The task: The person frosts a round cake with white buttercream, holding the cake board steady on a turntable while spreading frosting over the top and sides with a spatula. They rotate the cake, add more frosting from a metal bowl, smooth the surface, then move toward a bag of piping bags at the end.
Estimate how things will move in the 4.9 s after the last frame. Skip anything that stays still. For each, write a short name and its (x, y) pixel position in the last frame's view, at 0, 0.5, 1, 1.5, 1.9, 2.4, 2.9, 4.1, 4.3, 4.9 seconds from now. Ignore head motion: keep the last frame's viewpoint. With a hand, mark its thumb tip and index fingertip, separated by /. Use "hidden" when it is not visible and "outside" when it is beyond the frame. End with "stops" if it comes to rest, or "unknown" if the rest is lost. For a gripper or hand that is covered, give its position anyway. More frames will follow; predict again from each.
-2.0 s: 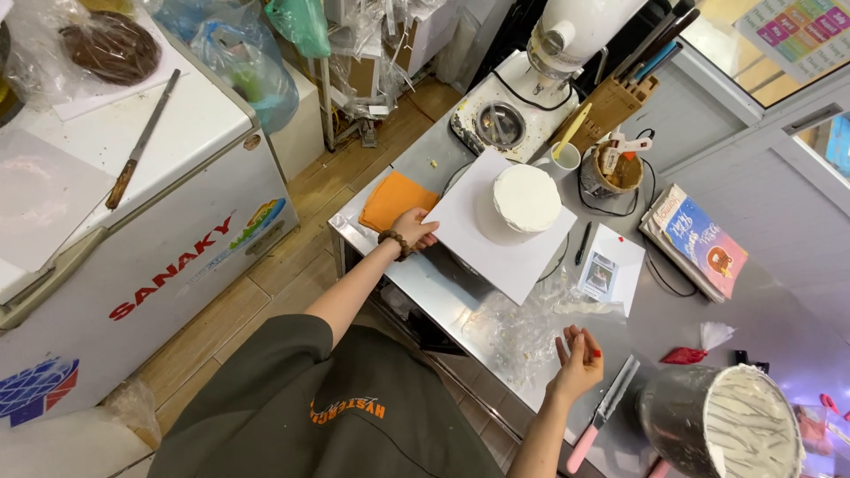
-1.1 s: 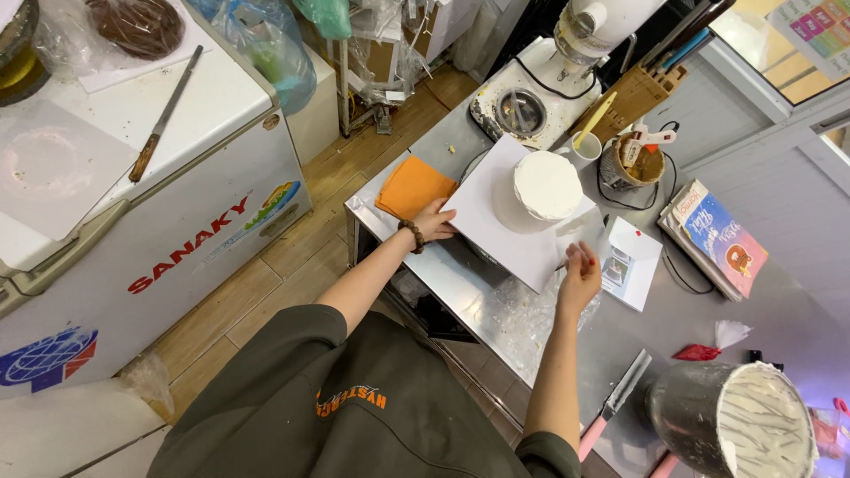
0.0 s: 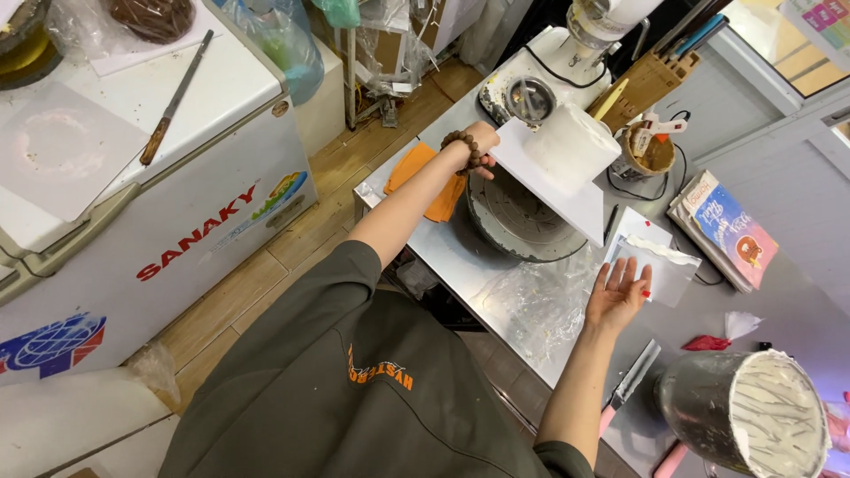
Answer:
white frosted cake on square board: (563, 159) (543, 179) (527, 199) (530, 193) (540, 193) (536, 183) (532, 187) (529, 178) (533, 179) (543, 186)
round metal turntable: (525, 212) (525, 212) (525, 212) (521, 174) (525, 180) (536, 180) (538, 178) (533, 184) (552, 180) (571, 194)
clear plastic frosting scraper: (657, 267) (633, 249) (579, 220) (563, 228) (560, 234) (552, 225) (546, 225) (551, 227) (663, 340) outside
left hand: (493, 141)/(491, 147) (472, 171)/(466, 157) (450, 197)/(457, 198) (447, 207)/(449, 211) (440, 211)/(475, 237) (434, 201)/(469, 231) (429, 185)/(470, 216) (410, 183)/(449, 202) (477, 218)/(477, 228) (485, 231)/(477, 235)
right hand: (648, 281)/(650, 267) (627, 262)/(632, 249) (568, 230)/(570, 216) (557, 244)/(557, 231) (557, 244)/(563, 231) (544, 238)/(551, 224) (529, 243)/(540, 229) (536, 252)/(545, 240) (640, 355)/(644, 354) outside

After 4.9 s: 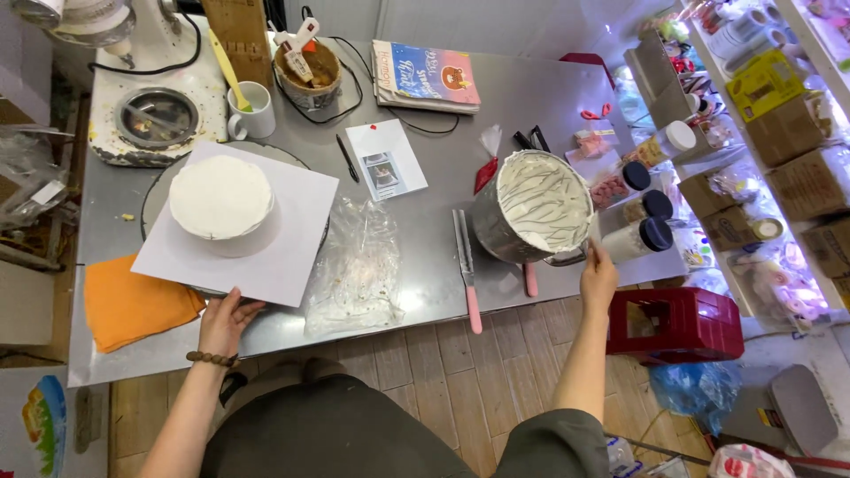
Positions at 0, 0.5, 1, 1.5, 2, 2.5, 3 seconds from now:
white frosted cake on square board: (228, 212) (227, 211) (227, 209) (230, 212) (221, 207) (226, 197) (225, 191)
clear plastic frosting scraper: (590, 234) (638, 241) (589, 240) (554, 322) hidden hidden hidden
left hand: (235, 288)/(238, 294) (232, 288)/(237, 291) (204, 281)/(212, 283) (190, 284)/(201, 278) (216, 290)/(215, 286) (202, 279)/(202, 278) outside/(48, 475)
right hand: (590, 250)/(592, 238) (636, 264)/(638, 258) (601, 236)/(600, 238) (568, 312)/(559, 318) (483, 264)/(453, 255) (298, 252)/(279, 294) (154, 290)/(133, 293)

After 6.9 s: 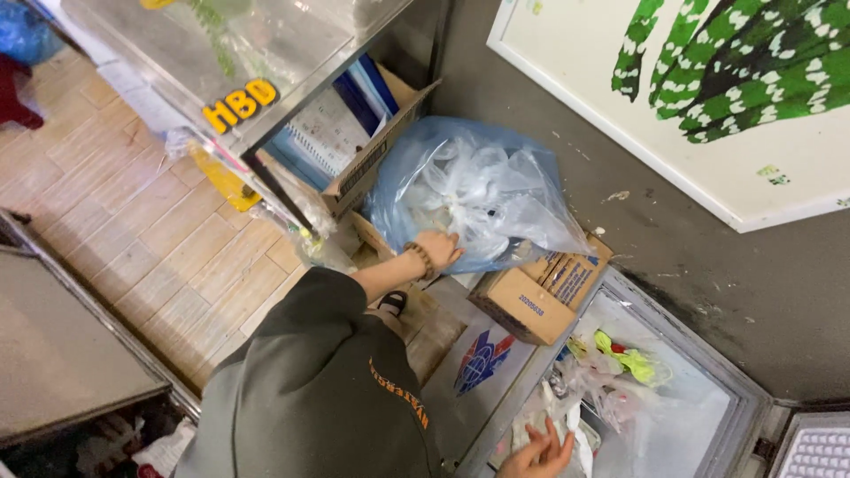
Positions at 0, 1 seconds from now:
left hand: (456, 254)/(449, 239) (516, 254)/(510, 240)
right hand: (546, 436)/(573, 433) (518, 274)/(568, 247)

